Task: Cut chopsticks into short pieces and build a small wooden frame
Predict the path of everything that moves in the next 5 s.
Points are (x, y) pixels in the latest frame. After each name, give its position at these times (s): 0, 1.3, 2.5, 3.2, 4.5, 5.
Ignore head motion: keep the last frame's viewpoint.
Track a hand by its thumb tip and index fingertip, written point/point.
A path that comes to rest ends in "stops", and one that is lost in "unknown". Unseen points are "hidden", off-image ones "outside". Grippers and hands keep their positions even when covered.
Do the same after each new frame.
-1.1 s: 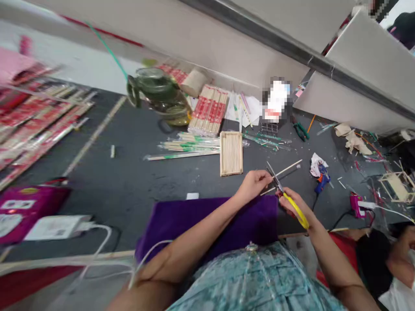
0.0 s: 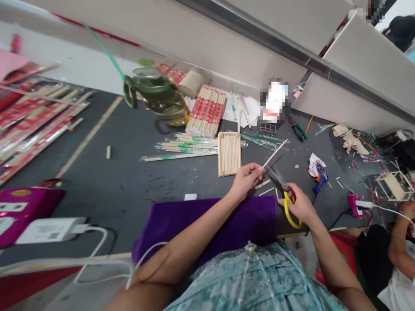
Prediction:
scissors with red and yellow handles: (284, 189) (291, 179) stops
long wooden chopstick: (275, 153) (273, 179) hidden (293, 185) stops
short chopstick piece: hidden hidden (266, 181) (262, 169) (263, 173) (264, 172)
short chopstick piece: (267, 192) (267, 192) hidden (259, 168) stops
short chopstick piece: (263, 184) (263, 184) hidden (258, 168) stops
left hand: (265, 168)/(263, 172) (266, 176)/(265, 180) (260, 182)/(259, 182) (260, 177)/(259, 178) (259, 179)/(259, 176) (260, 179)/(262, 176)
right hand: (281, 200)/(283, 188) (269, 179)/(270, 183) (270, 186)/(269, 182) (263, 170)/(263, 172) (265, 181)/(263, 175) (265, 179)/(262, 171)

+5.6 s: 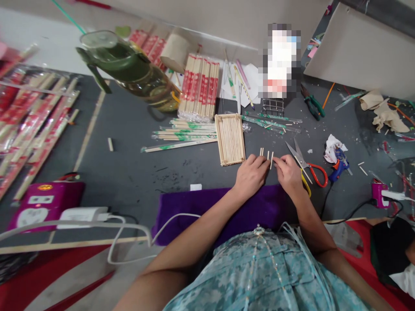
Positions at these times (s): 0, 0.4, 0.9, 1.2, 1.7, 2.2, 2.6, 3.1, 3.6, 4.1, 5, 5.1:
long wooden chopstick: (304, 173) (304, 173) (304, 173) (304, 173) (304, 173) (304, 173) (304, 173) (303, 168) (294, 165) (282, 167) stops
left hand: (268, 168)/(271, 164) (269, 168)/(272, 165) (272, 169)/(273, 167) (271, 169)/(273, 167) (273, 168)/(273, 166) (273, 169)/(273, 167) (273, 168)/(274, 166) (265, 163)/(269, 162) (263, 172)/(267, 169) stops
right hand: (276, 164)/(271, 158) (274, 164)/(269, 160) (276, 164)/(270, 161) (275, 166)/(271, 163) (276, 165)/(271, 162) (276, 165)/(271, 161) (282, 164)/(277, 159) (304, 169)/(301, 168) (297, 166)/(294, 169) (288, 167)/(282, 168) stops

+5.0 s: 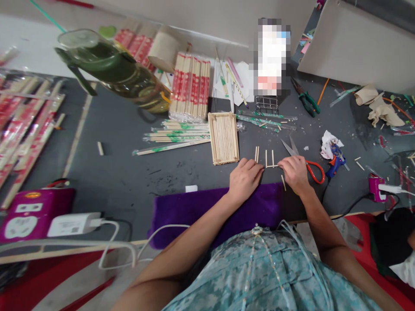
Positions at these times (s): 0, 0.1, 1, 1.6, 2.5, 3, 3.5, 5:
long wooden chopstick: (277, 166) (277, 166) (277, 166) (278, 166) (303, 145) (302, 153) stops
tiny wooden crosspiece: hidden hidden hidden hidden hidden (282, 119) (272, 157) (272, 167)
right hand: (282, 164)/(277, 167) (282, 164)/(277, 166) (282, 164)/(278, 166) (283, 164)/(278, 166) (308, 145)/(303, 148) (284, 117)/(283, 124) (273, 155)/(273, 158) (278, 165)/(279, 168)

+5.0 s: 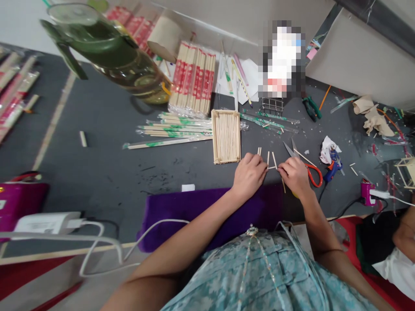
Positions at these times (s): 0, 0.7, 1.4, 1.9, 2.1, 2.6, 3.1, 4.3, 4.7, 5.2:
right hand: (278, 168)/(279, 170) (276, 169)/(275, 166) (276, 169)/(276, 170) (275, 169)/(275, 171) (275, 169)/(275, 171) (269, 170)/(269, 171) (276, 168)/(273, 167) (276, 167)/(268, 165) (276, 167)/(270, 165) unknown

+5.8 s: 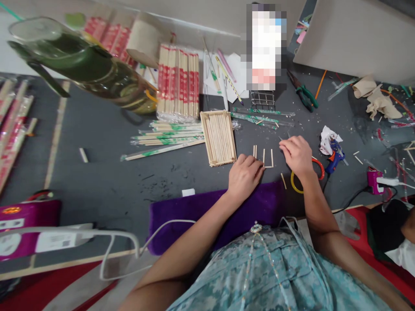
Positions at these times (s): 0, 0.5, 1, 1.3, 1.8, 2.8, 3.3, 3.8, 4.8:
tiny wooden crosspiece: hidden (277, 122) (268, 144) (269, 151) stops
left hand: (265, 167)/(263, 166) (264, 165)/(263, 167) (260, 162)/(262, 163) (261, 163)/(261, 164) (262, 164)/(262, 165) (262, 165)/(262, 165) (267, 163)/(269, 160) stops
right hand: (283, 145)/(279, 147) (280, 123)/(280, 126) (275, 142)/(276, 147) (274, 149)/(276, 155) (275, 150)/(276, 154) (277, 148)/(279, 152) (276, 157)/(271, 156) (276, 158)/(272, 157) (278, 156)/(278, 159)

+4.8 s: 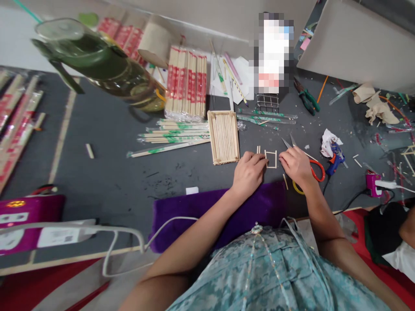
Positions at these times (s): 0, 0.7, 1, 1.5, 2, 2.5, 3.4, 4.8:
tiny wooden crosspiece: (270, 153) (270, 153) (271, 152) (274, 162) (274, 163) (279, 170) (272, 169) (270, 168)
left hand: (263, 165)/(271, 162) (266, 165)/(270, 165) (267, 165)/(270, 165) (268, 166)/(270, 165) (269, 166)/(271, 165) (268, 172)/(271, 170) (263, 176)/(265, 176) (260, 178)/(263, 176)
right hand: (280, 157)/(280, 160) (273, 153)/(273, 156) (273, 151)/(274, 156) (277, 162)/(276, 166) (276, 162)/(275, 165) (283, 170)/(280, 173) (275, 168)/(272, 169) (272, 166)/(272, 166)

